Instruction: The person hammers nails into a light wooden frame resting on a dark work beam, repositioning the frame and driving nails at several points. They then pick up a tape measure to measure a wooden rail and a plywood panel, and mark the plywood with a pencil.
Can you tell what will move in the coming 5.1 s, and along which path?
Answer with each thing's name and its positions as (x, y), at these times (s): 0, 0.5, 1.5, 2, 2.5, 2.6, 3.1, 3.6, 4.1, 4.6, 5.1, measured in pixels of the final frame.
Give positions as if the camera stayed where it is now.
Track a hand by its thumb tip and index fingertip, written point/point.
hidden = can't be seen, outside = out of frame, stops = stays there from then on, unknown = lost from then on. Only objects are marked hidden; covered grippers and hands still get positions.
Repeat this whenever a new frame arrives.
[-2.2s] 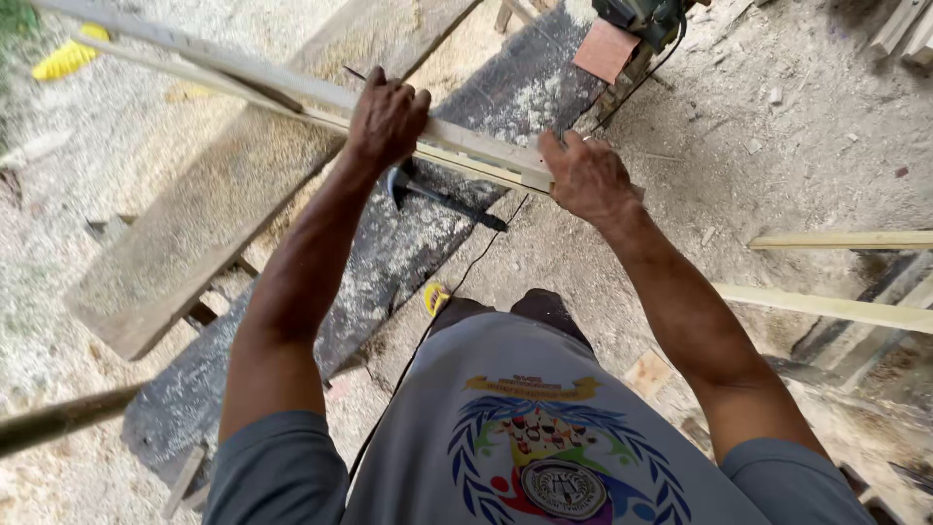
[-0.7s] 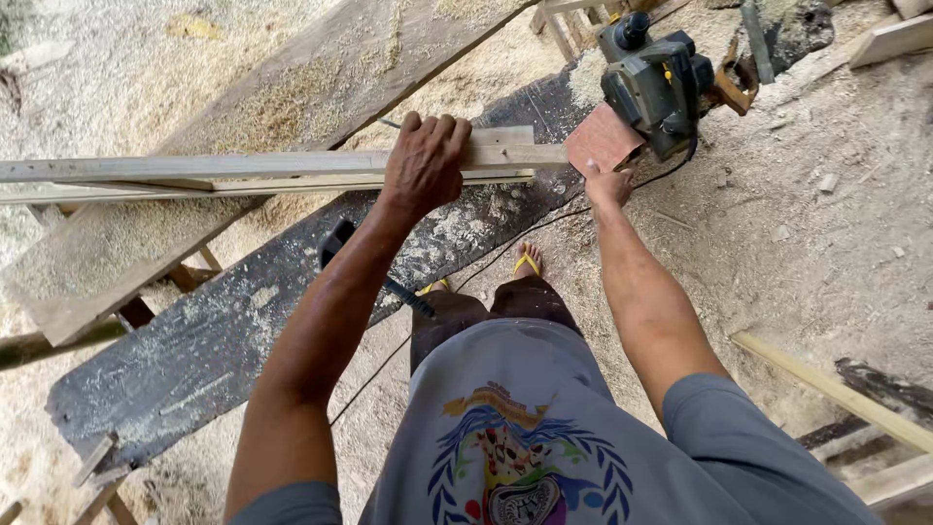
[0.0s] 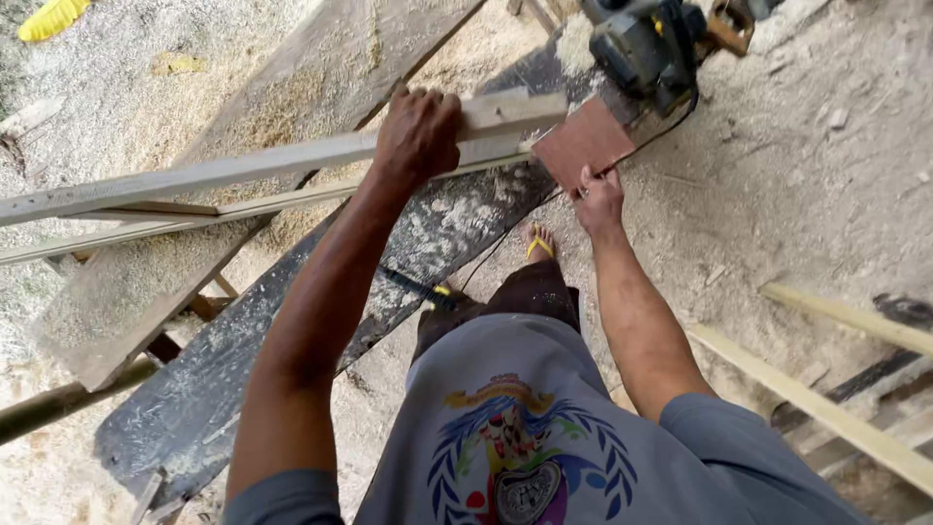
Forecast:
long light wooden frame: (233, 175) (214, 173) (213, 186) (219, 181) (211, 179) (213, 178) (217, 180) (229, 173) stops
small reddish plywood square: (583, 146) (507, 162) (503, 151) (495, 146) (474, 154) (472, 153) (477, 155) (470, 160) (475, 172) (484, 159) (491, 160)
left hand: (441, 130)/(442, 125) (442, 118)/(445, 115) (437, 137)/(439, 127) (442, 131)/(438, 122) (414, 132)/(422, 124) (419, 124)/(425, 123) (439, 139)/(431, 132) (428, 127)/(433, 130) (431, 134)/(434, 133) (449, 124)/(449, 117) (452, 136)/(450, 127)
right hand: (580, 151)/(596, 141) (482, 169)/(498, 156) (495, 151)/(495, 132) (470, 144)/(480, 141) (446, 146)/(461, 141) (445, 145)/(460, 140) (462, 141)/(477, 151) (481, 130)/(496, 139) (432, 174)/(534, 137) (432, 149)/(553, 124) (437, 143)/(556, 122)

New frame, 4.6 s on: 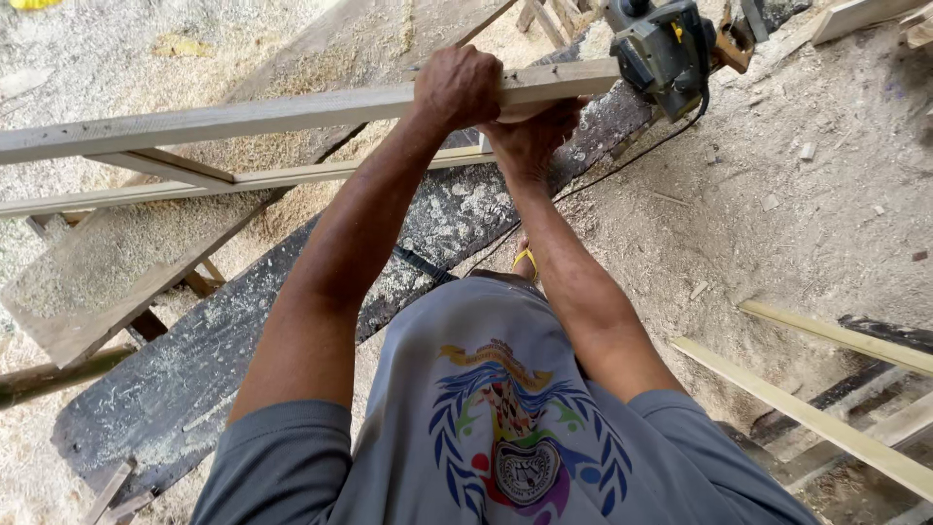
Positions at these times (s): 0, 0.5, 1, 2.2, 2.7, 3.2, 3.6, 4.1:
long light wooden frame: (248, 120) (244, 121) (248, 123) (247, 134) (258, 133) (351, 127) (349, 138) (424, 175)
left hand: (483, 90)/(482, 84) (486, 101)/(483, 93) (492, 92)/(480, 95) (471, 105)/(475, 104) (474, 101)/(473, 109) (473, 102)/(467, 37) (557, 96)/(513, 129) (540, 133)/(509, 161)
right hand: (472, 106)/(596, 86) (476, 101)/(599, 84) (495, 103)/(599, 86) (519, 113)/(567, 86) (532, 131)/(542, 86) (530, 129)/(545, 89) (527, 121)/(534, 96) (541, 167)/(540, 145)

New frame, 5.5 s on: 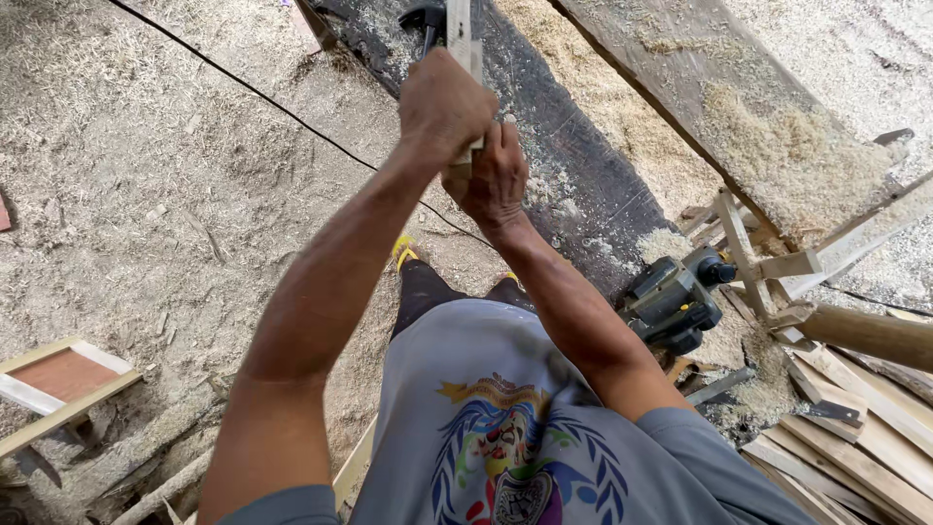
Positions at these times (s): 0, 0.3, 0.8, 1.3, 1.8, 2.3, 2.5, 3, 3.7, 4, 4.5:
long light wooden frame: (461, 26) outside outside outside outside outside outside outside outside outside outside
small reddish plywood square: (469, 157) (365, 84) outside outside outside outside outside outside stops
black claw hammer: (426, 32) (426, 32) (426, 32) (410, 53) (407, 43) outside outside outside outside outside outside
left hand: (486, 99)/(461, 91) (377, 24)/(358, 12) outside outside outside outside outside outside outside outside outside
right hand: (446, 156)/(476, 133) (350, 83)/(371, 56) outside (395, 45)/(442, 19) (406, 35)/(433, 34) outside outside (227, 8)/outside (233, 20)/(239, 6) (229, 24)/(232, 7) (224, 32)/(231, 21)

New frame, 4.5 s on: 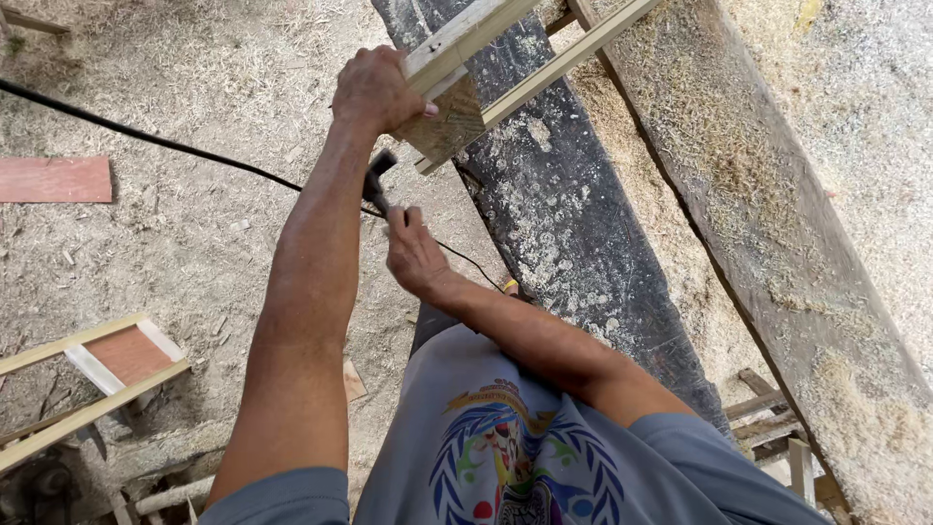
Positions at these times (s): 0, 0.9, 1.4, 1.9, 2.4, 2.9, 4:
long light wooden frame: (525, 26) (540, 14) outside outside outside outside outside
black claw hammer: (389, 211) (519, 179) (528, 81) (532, 63) (554, 108) (554, 135) (536, 171)
thin dark pencil: (331, 106) (336, 112) (349, 100) (358, 98) (362, 95) (351, 107) (351, 123)
left hand: (446, 111)/(403, 76) (444, 114)/(404, 92) (445, 103)/(424, 82) (454, 101)/(425, 87) (457, 100)/(429, 70) (452, 106)/(419, 89) (449, 131)/(417, 103)
right hand: (380, 225)/(389, 213) (504, 166)/(503, 184) (509, 58)/(521, 82) (531, 24)/(532, 60) (564, 78)/(553, 96) (521, 96)/(527, 131) (445, 49)/(425, 18)

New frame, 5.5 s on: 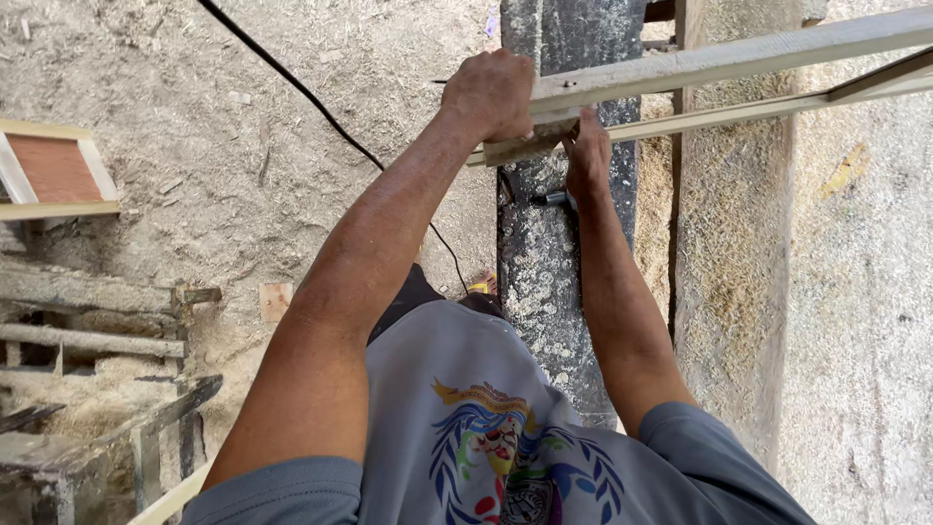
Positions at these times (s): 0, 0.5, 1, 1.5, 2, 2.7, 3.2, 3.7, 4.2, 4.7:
long light wooden frame: (744, 61) (720, 91) (711, 120) (790, 100) (762, 94) (746, 100) (759, 120) (743, 155) (753, 124) (749, 107)
small reddish plywood square: (531, 140) (525, 148) (524, 151) (521, 152) (519, 156) (520, 162) stops
black claw hammer: (571, 216) (580, 254) (634, 244) (620, 189) (835, 400) (748, 214) (606, 188) (605, 187) (596, 198) (662, 352)
thin dark pencil: (440, 82) (430, 77) (425, 69) (445, 68) (457, 69) (462, 75) (463, 72) (452, 75) (442, 78) (450, 77)
left hand: (522, 122)/(512, 90) (527, 133)/(505, 89) (520, 130)/(496, 84) (530, 115)/(518, 87) (538, 126)/(522, 94) (541, 128)/(530, 92) (526, 120)/(531, 100) (513, 157)/(496, 115) (514, 122)/(512, 104) (523, 126)/(515, 105)
right hand: (581, 92)/(562, 94) (562, 262)/(582, 238) (622, 236)/(612, 235) (619, 163)/(613, 193) outside/(854, 263) (671, 160)/(661, 159) (609, 163)/(613, 186) (600, 164)/(608, 186) (613, 169)/(612, 191) (754, 240)/(729, 241)

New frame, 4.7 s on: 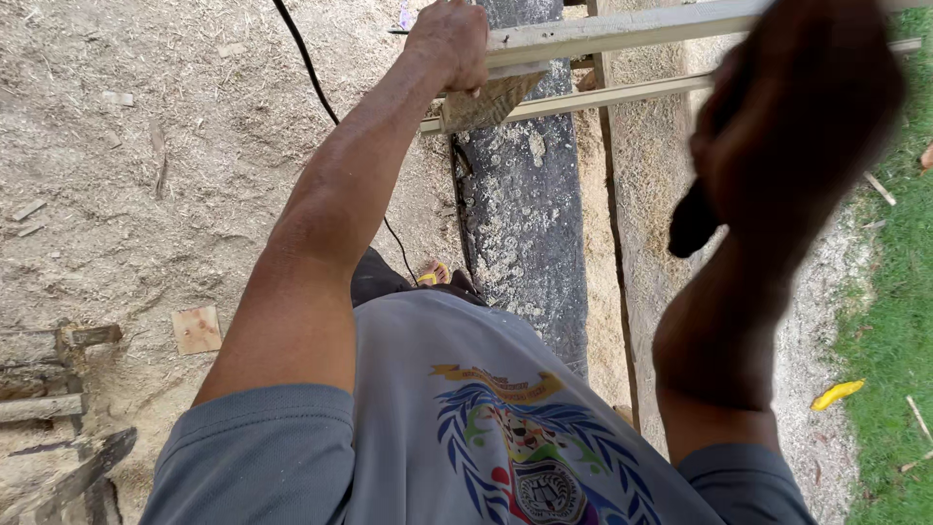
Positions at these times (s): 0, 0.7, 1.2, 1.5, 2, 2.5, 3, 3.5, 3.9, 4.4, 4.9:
long light wooden frame: (685, 26) (681, 29) (664, 33) (684, 32) (697, 22) outside outside outside outside outside outside
small reddish plywood square: (488, 104) (489, 101) (489, 104) (488, 99) (491, 26) outside outside outside outside outside outside
black claw hammer: (736, 131) (750, 115) (676, 89) (568, 96) (610, 58) (581, 3) outside outside outside (540, 156) (517, 198)
left hand: (475, 80)/(465, 59) (474, 75)/(469, 58) (475, 74)/(473, 47) (466, 70)/(465, 54) (482, 24)/(477, 2) outside outside unknown
right hand: (759, 67)/(718, 100) (735, 41)/(711, 69) (586, 78)/(574, 107) (570, 96)/(569, 128) (612, 44)/(598, 90) outside/(564, 30) outside/(580, 12) outside/(568, 27) outside/(574, 29) (528, 142)/(533, 164) (487, 153)/(547, 143)

